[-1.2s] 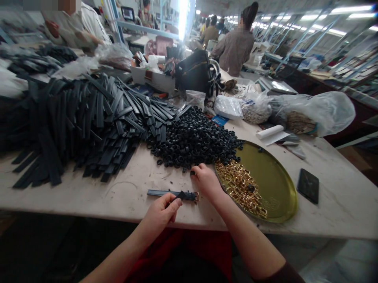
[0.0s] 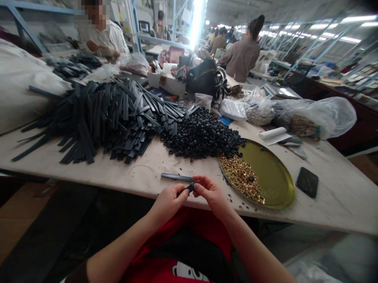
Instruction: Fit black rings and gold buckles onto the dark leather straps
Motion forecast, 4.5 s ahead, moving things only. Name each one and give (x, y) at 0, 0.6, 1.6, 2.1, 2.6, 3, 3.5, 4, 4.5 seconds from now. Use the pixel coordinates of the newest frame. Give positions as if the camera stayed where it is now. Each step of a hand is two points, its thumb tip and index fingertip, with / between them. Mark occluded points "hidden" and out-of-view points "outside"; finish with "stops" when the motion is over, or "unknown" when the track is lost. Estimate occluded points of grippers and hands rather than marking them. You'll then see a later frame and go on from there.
dark leather strap with gold buckle: (188, 189) (188, 195) (195, 221) (194, 213) (177, 174) (179, 169) stops
dark leather strap: hidden hidden hidden hidden hidden hidden (190, 184) (179, 215) (160, 203)
left hand: (190, 191)/(191, 198) (188, 194)/(188, 189) (200, 230)/(203, 222) (196, 216)/(193, 227) (167, 152)/(167, 152) (143, 137)/(144, 138) (179, 220)/(181, 219) (183, 186)/(180, 188) (178, 176)/(179, 177)
right hand: (194, 186)/(193, 184) (199, 188)/(194, 191) (200, 217)/(199, 216) (201, 211)/(194, 210) (194, 172)/(192, 168) (195, 171)/(195, 167) (185, 187)/(182, 195) (193, 184)/(189, 195) (193, 161)/(190, 160)

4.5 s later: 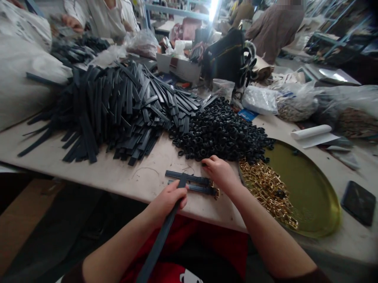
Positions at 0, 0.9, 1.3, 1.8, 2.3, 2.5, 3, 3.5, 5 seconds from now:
dark leather strap: (165, 228) (186, 265) (208, 233) (230, 218) (227, 189) (228, 183) (216, 196) (220, 242) (208, 188)
black ring: (204, 164) (219, 212) (214, 228) hidden hidden hidden hidden hidden hidden
gold buckle: hidden hidden hidden hidden hidden (252, 169) (234, 205) (235, 228) (212, 183)
left hand: (188, 191)/(189, 192) (209, 228)/(212, 226) (209, 235)/(206, 249) (221, 218)/(221, 205) (230, 191)/(220, 200) (232, 186)/(225, 193) (223, 202)/(220, 204) (222, 254)/(219, 251) (212, 195)/(213, 180)
right hand: (207, 167)/(203, 164) (223, 212)/(225, 211) (218, 230)/(216, 222) (228, 226)/(221, 216) (259, 167)/(261, 169) (256, 170)/(255, 175) (235, 220)/(229, 191) (243, 240)/(234, 220) (213, 187)/(211, 192)

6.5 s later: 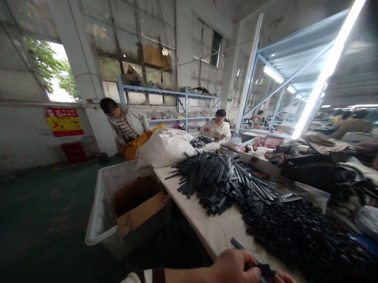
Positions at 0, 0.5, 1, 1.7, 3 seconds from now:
dark leather strap: (263, 271) (249, 282) (249, 259) (273, 281) outside
gold buckle: hidden hidden hidden (264, 270) outside
left hand: (257, 278)/(259, 275) outside/(248, 282) (246, 261)/(249, 269) (267, 278)/(267, 271) outside

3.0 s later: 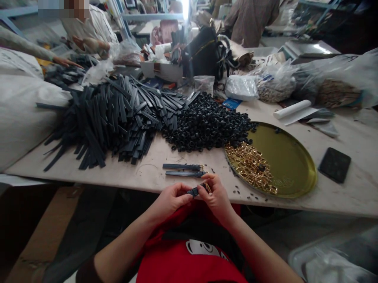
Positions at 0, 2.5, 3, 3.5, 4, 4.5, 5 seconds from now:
dark leather strap: (194, 192) hidden hidden hidden (193, 185) (178, 175) (180, 174)

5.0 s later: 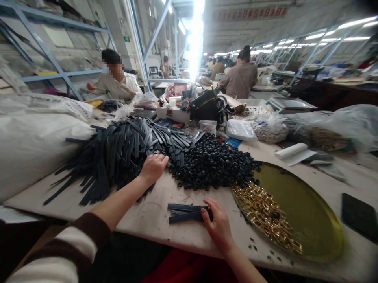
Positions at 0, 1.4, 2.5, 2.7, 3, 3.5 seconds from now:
dark leather strap: hidden (198, 212) (214, 247) (213, 231) (214, 223) (217, 223)
black ring: hidden (215, 201) (218, 244) hidden hidden hidden
left hand: (165, 162)/(168, 160) (197, 217)/(201, 224) (212, 251)/(215, 236) (211, 234)/(215, 228) (210, 226)/(210, 231) (223, 231)/(221, 231)
right hand: (204, 209)/(204, 201) (217, 201)/(217, 203) (217, 245)/(216, 240) (224, 228)/(223, 215) (245, 199)/(242, 199) (247, 203)/(243, 200)

